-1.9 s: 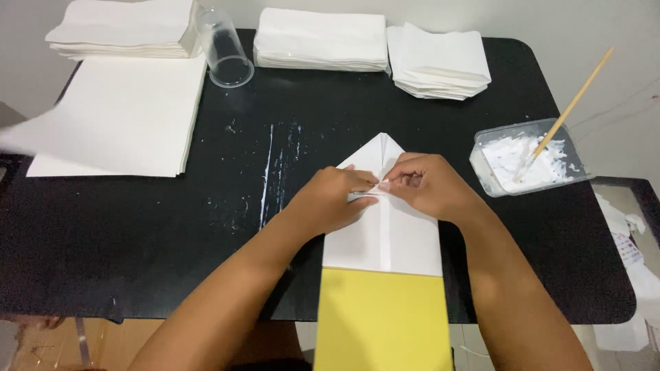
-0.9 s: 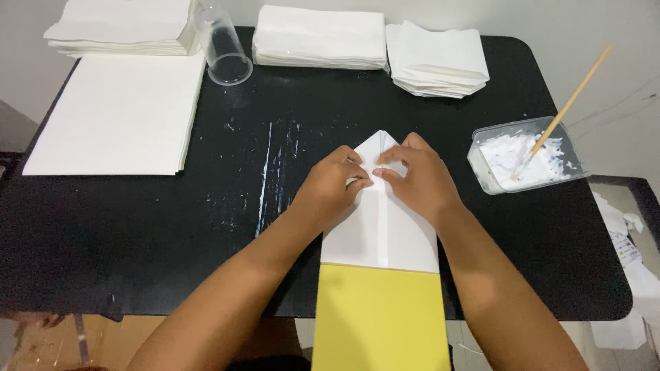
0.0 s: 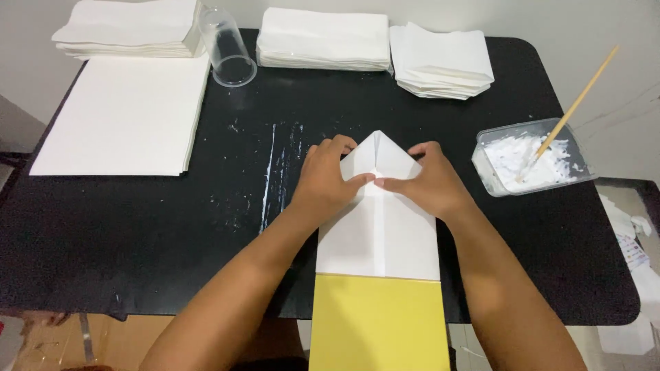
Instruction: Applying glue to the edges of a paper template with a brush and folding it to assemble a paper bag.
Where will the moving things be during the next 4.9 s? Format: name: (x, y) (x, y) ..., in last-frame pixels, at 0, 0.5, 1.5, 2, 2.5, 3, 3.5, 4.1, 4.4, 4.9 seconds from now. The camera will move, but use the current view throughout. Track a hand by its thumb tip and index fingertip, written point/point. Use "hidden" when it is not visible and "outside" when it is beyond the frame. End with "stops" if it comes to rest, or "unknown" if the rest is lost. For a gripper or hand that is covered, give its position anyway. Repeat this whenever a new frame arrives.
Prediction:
white paper bag on yellow template: (377, 250) (378, 266) (388, 279) (391, 281) (393, 282) (396, 278) (396, 276) (395, 277) stops
left hand: (366, 177)/(353, 149) (365, 180)/(352, 145) (368, 165)/(367, 158) (367, 173)/(364, 187) (370, 180)/(381, 173) (366, 176)/(379, 176) (377, 191)/(389, 165) (372, 185)/(378, 159) (369, 177)/(371, 174) (368, 170)/(376, 164)
right hand: (380, 181)/(412, 159) (372, 189)/(380, 154) (361, 209)/(363, 164) (366, 209)/(366, 163) (366, 210)/(365, 165) (373, 205)/(372, 158) (380, 197)/(379, 152) (375, 201)/(373, 157) (370, 205)/(367, 161) (366, 206)/(363, 162)

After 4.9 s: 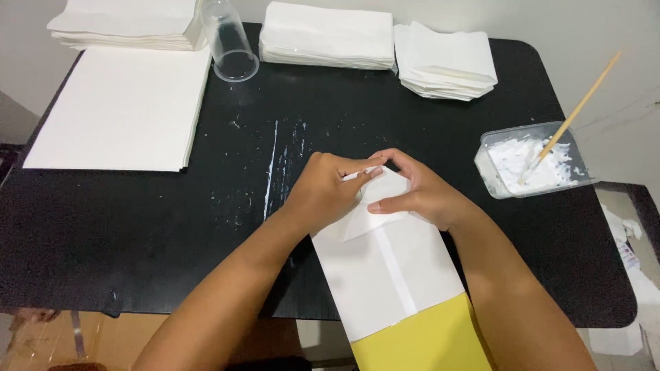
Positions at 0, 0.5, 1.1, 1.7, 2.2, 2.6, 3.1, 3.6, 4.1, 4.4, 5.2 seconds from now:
white paper bag on yellow template: (396, 281) (396, 281) (398, 278) (394, 273) (393, 272) (394, 269) (395, 270) (393, 268) (380, 244) (375, 245) (376, 253)
left hand: (374, 170)/(382, 163) (380, 187)/(387, 163) (375, 175)/(383, 170) (375, 191)/(376, 178) (376, 194)/(380, 171) (364, 178)/(368, 167) (370, 194)/(374, 179) (368, 185)/(369, 181) (375, 213)/(371, 154) (368, 215)/(368, 173) (373, 222)/(377, 182)
right hand: (370, 206)/(366, 161) (371, 208)/(367, 164) (380, 200)/(377, 157) (386, 191)/(383, 149) (386, 173)/(383, 150) (384, 177)/(386, 147) (383, 178)/(386, 148) (382, 179)/(385, 148) (408, 147)/(413, 139) (408, 147)/(420, 130) (567, 111)/(566, 116)

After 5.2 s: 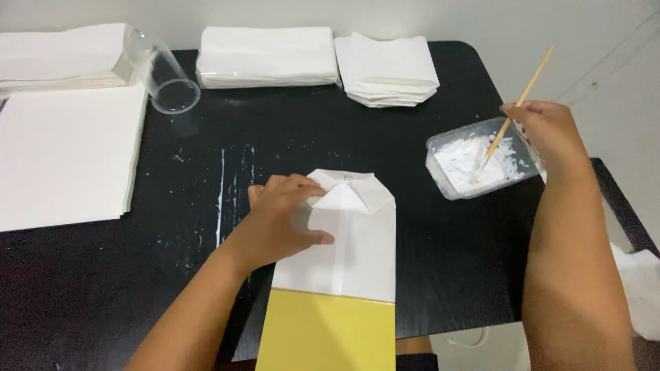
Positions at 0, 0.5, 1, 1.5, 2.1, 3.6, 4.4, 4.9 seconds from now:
white paper bag on yellow template: (335, 274) (337, 273) (336, 272) (336, 273) (335, 276) (349, 281) stops
wooden glue brush: (515, 111) (528, 85) (568, 85) (548, 93) (535, 111) (576, 107) (490, 123) (462, 138)
left hand: (329, 243)/(329, 200) (330, 243)/(328, 201) (330, 242)/(328, 200) (330, 243)/(328, 201) (332, 246)/(325, 197) (343, 249)/(347, 189) (345, 242)/(350, 236) (332, 241)/(327, 191)
right hand: (504, 105)/(505, 110) (525, 95)/(518, 102) (543, 88)/(538, 98) (540, 87)/(535, 99) (544, 92)/(540, 106) (576, 98)/(560, 112) (459, 135)/(456, 137) (430, 150)/(428, 148)

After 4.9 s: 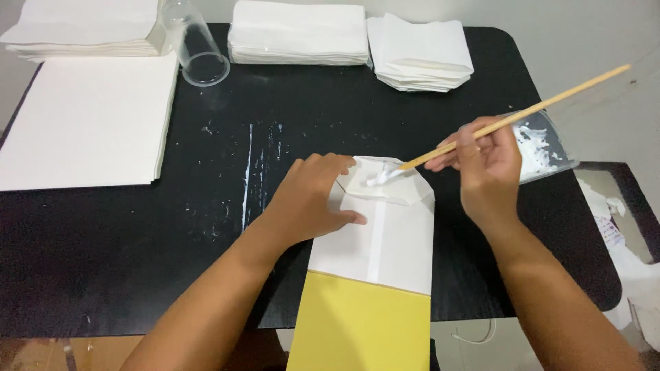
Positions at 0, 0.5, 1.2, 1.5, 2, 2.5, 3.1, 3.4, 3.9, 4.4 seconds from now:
wooden glue brush: (501, 124) (474, 134) (497, 131) (491, 129) (474, 133) (513, 123) (517, 124) (513, 125) (495, 130) (502, 126)
left hand: (357, 221)/(356, 171) (357, 226)/(362, 181) (359, 227)/(362, 182) (361, 227)/(361, 181) (359, 227)/(362, 182) (353, 223)/(369, 197) (373, 212)/(382, 201) (371, 213)/(383, 201) (369, 220)/(377, 205) (367, 221)/(372, 203)
right hand: (467, 134)/(464, 132) (435, 148)/(435, 147) (458, 149)/(455, 147) (456, 150)/(453, 150) (442, 147)/(440, 147) (485, 128)/(487, 133) (495, 126)/(494, 131) (493, 126)/(492, 130) (478, 134)/(474, 133) (477, 136)/(474, 134)

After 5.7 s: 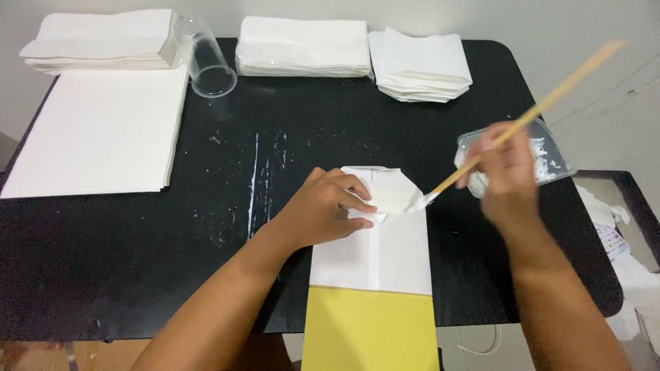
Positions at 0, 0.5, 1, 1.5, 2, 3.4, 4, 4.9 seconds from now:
wooden glue brush: (518, 125) (598, 128) (584, 123) stops
left hand: (369, 227)/(375, 213) (370, 214)/(365, 208) (363, 204)/(362, 187) (357, 206)/(359, 179) (357, 199)/(365, 184) (365, 213)/(356, 189) (367, 220)/(361, 184) (363, 221)/(357, 186)
right hand: (488, 139)/(490, 139) (596, 116)/(598, 118) (576, 115)/(584, 124) (394, 215)/(394, 176) (393, 206)/(391, 183) (385, 203)/(375, 192) (383, 211)/(375, 187) (381, 218)/(378, 198)

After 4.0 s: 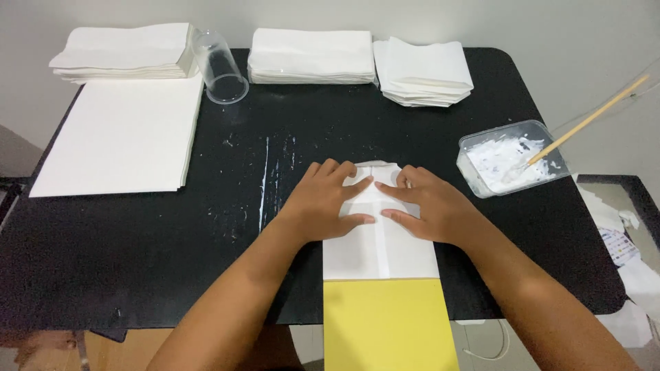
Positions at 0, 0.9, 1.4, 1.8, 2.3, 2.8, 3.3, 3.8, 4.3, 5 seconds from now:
white paper bag on yellow template: (381, 259) (383, 260) (396, 265) (394, 263) (388, 264) stops
wooden glue brush: (580, 126) (580, 126) (580, 126) (580, 126) (580, 126) (580, 126) (619, 132) (601, 111) (599, 131) (489, 161)
left hand: (371, 217)/(366, 184) (368, 219)/(362, 186) (372, 217)/(370, 187) (349, 216)/(354, 211) (359, 231)/(356, 214) (357, 217)/(347, 207) (357, 215)/(355, 199) (359, 218)/(364, 192) (384, 224)/(378, 181) (394, 226)/(382, 180)
right hand: (387, 210)/(379, 187) (385, 216)/(382, 198) (389, 207)/(382, 195) (390, 206)/(388, 198) (397, 218)/(403, 212) (618, 127)/(624, 134) (630, 120)/(630, 123) (574, 125)/(579, 126) (620, 119)/(621, 128) (463, 160)/(465, 160)

